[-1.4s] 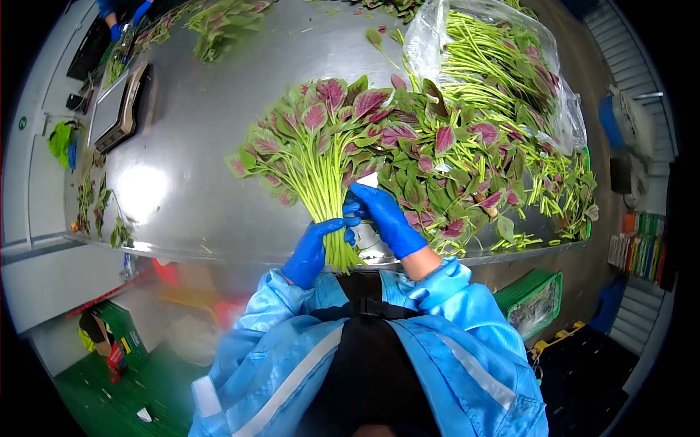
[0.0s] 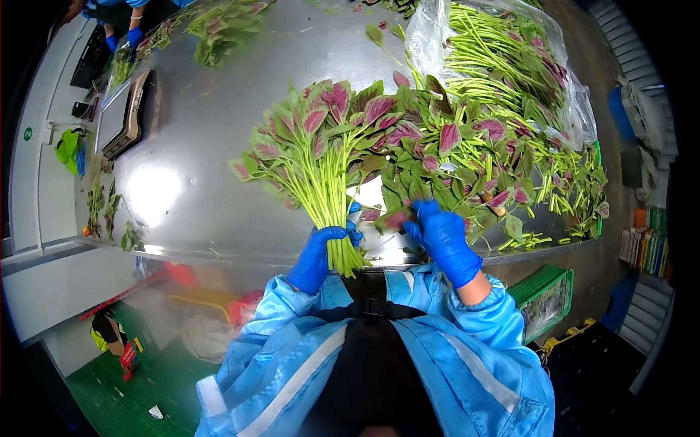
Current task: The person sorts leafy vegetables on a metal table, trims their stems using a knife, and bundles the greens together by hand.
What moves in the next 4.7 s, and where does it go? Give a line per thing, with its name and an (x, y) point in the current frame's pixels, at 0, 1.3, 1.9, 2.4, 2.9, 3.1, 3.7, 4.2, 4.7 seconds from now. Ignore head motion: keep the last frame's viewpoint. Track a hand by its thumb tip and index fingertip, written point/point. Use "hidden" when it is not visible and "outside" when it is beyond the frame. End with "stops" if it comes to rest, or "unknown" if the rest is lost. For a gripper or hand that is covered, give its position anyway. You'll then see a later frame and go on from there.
trimmed bunch of green and purple amaranth: (319, 158) (248, 167) (262, 180) (262, 179) (255, 177) (252, 174) (213, 66) (234, 90) (235, 85)
left hand: (342, 232)/(349, 209) (202, 228)/(200, 207) (217, 235)/(213, 215) (216, 236)/(213, 216) (213, 236)/(209, 218) (212, 236)/(209, 217) (174, 165)/(189, 138) (179, 124)/(188, 113) (195, 119)/(184, 102)
right hand: (402, 227)/(409, 216) (387, 224)/(378, 215) (332, 261)/(325, 255) (312, 262)/(303, 254) (258, 222)/(256, 222) (256, 218)/(256, 215) (354, 182)/(348, 182) (341, 190)/(342, 181) (412, 186)/(418, 170)

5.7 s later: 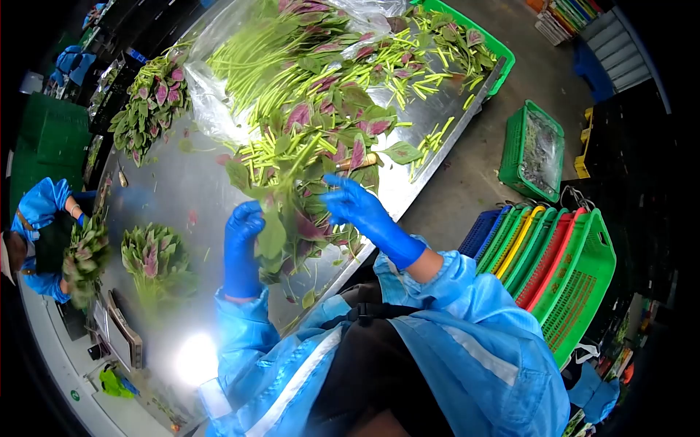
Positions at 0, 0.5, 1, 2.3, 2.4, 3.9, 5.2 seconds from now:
curved knife with wooden handle: (354, 162) hidden hidden hidden hidden (385, 150) (450, 57)
pile of loose leaves and stem trimmings: (317, 164) (317, 164) (317, 164) (317, 164) (317, 164) (320, 143) (437, 29)
single amaranth sprig: hidden hidden hidden (161, 302) (143, 296) (170, 291) (170, 291)
left hand: (257, 223)/(260, 208) (250, 221)/(246, 203) (299, 208)/(299, 194) (140, 318)/(140, 309) (132, 313)/(132, 304) (359, 210)/(335, 170) (431, 49)/(410, 28)
right hand: (332, 202)/(324, 185) (298, 199)/(289, 195) (307, 219)/(302, 197) (267, 256)/(243, 236) (274, 261)/(254, 242) (386, 168)/(381, 169) (449, 57)/(450, 67)

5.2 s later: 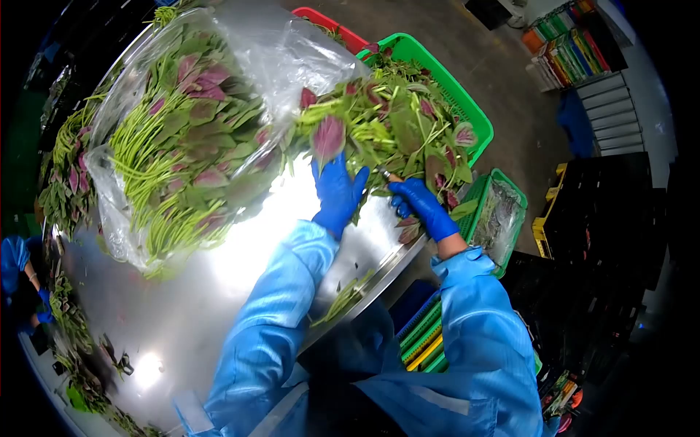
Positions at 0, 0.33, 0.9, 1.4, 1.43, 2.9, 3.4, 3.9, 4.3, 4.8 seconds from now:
long-stemmed bunch of amaranth: hidden hidden hidden hidden hidden (176, 204) (157, 176) (157, 193) (153, 180) (147, 170)
curved knife with wooden handle: (394, 179) (435, 117) (323, 227) (313, 237) stops
pile of loose leaves and stem trimmings: (388, 126) (381, 90) stops
small handful of loose amaranth stems: hidden hidden hidden hidden hidden hidden (183, 240) (214, 232) (219, 244) (226, 252)
left hand: (365, 171)/(341, 136) (391, 144)/(386, 112) (278, 298)/(260, 265) (206, 287)/(187, 269) (203, 286)/(185, 267) (198, 264)/(176, 243) (188, 264)/(166, 246) (201, 244)/(191, 239) (196, 258)/(189, 256) (151, 226)/(152, 210)
right hand: (391, 182)/(389, 195) (429, 123)/(423, 134) (336, 236)/(336, 218) (174, 224)/(156, 208) (164, 224)/(144, 210) (174, 220)/(154, 206) (160, 189)/(152, 172) (166, 202)/(151, 191) (164, 196)/(138, 174) (152, 183)/(142, 164)

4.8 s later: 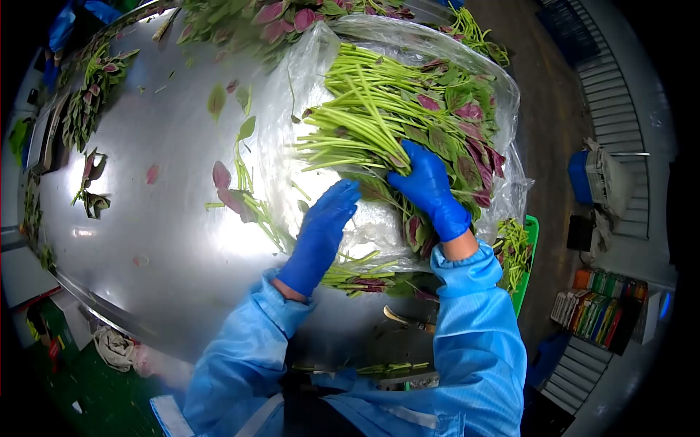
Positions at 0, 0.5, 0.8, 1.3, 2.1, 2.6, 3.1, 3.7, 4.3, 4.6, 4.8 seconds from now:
long-stemmed bunch of amaranth: (396, 158) (362, 212) (336, 256) (203, 388) (194, 352) (211, 352) (230, 349) (243, 357) (228, 353) (226, 351) (227, 344)
left hand: (348, 206)/(351, 184) (352, 192)/(359, 176) (317, 232)/(325, 217) (138, 384)/(143, 354) (184, 337)/(199, 309) (214, 346)/(218, 312) (218, 342)/(237, 312) (221, 331)/(246, 308) (213, 328)/(245, 314) (203, 330)/(237, 310) (202, 322)/(234, 297)
right hand: (388, 174)/(395, 144) (364, 226)/(363, 199) (349, 275)/(343, 243) (411, 327)/(421, 310) (224, 342)/(219, 328) (231, 363)/(221, 353) (243, 340)/(238, 325) (271, 345)/(280, 345) (239, 356)/(249, 342) (235, 354)/(243, 339) (237, 357)/(240, 344)

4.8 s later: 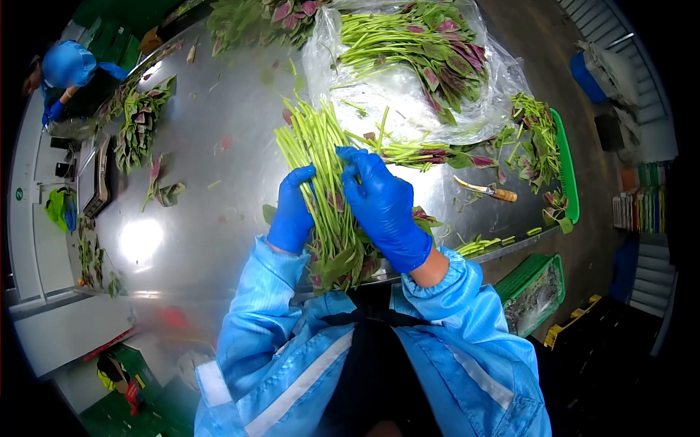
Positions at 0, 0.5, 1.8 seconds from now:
left hand: (309, 169)/(331, 151) (317, 167)/(337, 147) (323, 176)/(343, 152)
right hand: (346, 179)/(347, 154) (333, 150)/(342, 146) (333, 145)/(347, 142)

